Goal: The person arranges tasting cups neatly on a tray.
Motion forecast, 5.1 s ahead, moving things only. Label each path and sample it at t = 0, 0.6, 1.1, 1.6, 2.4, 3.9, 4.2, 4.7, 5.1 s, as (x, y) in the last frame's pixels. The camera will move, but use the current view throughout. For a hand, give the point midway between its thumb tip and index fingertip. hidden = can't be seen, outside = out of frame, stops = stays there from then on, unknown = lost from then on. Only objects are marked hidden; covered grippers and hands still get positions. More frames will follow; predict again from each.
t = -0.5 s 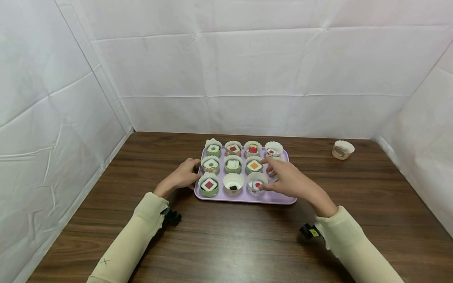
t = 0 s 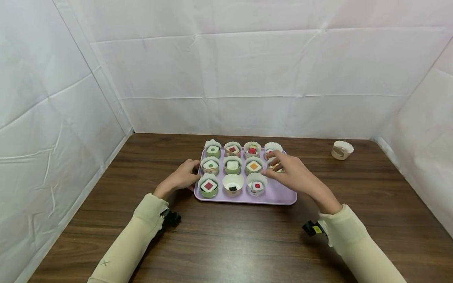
white patterned paper tasting cup with red-centered sushi piece: (342, 150) (342, 150) (342, 150) (342, 150) (342, 150) (340, 150) (339, 151) (334, 152) (327, 153)
right hand: (265, 164) (277, 157) (295, 148) (315, 143) (340, 137) (339, 144) (339, 145) (333, 147) (324, 148)

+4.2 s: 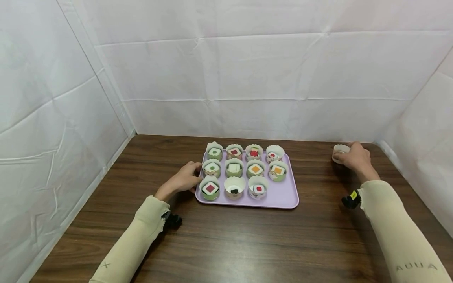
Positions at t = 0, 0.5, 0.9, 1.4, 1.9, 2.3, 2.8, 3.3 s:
white patterned paper tasting cup with red-centered sushi piece: (342, 154) (336, 155) (329, 156) (314, 162) (306, 168) (297, 174) (288, 184) (283, 188)
right hand: (341, 148) (335, 150) (326, 151) (310, 157) (302, 164) (293, 171) (284, 181) (282, 181)

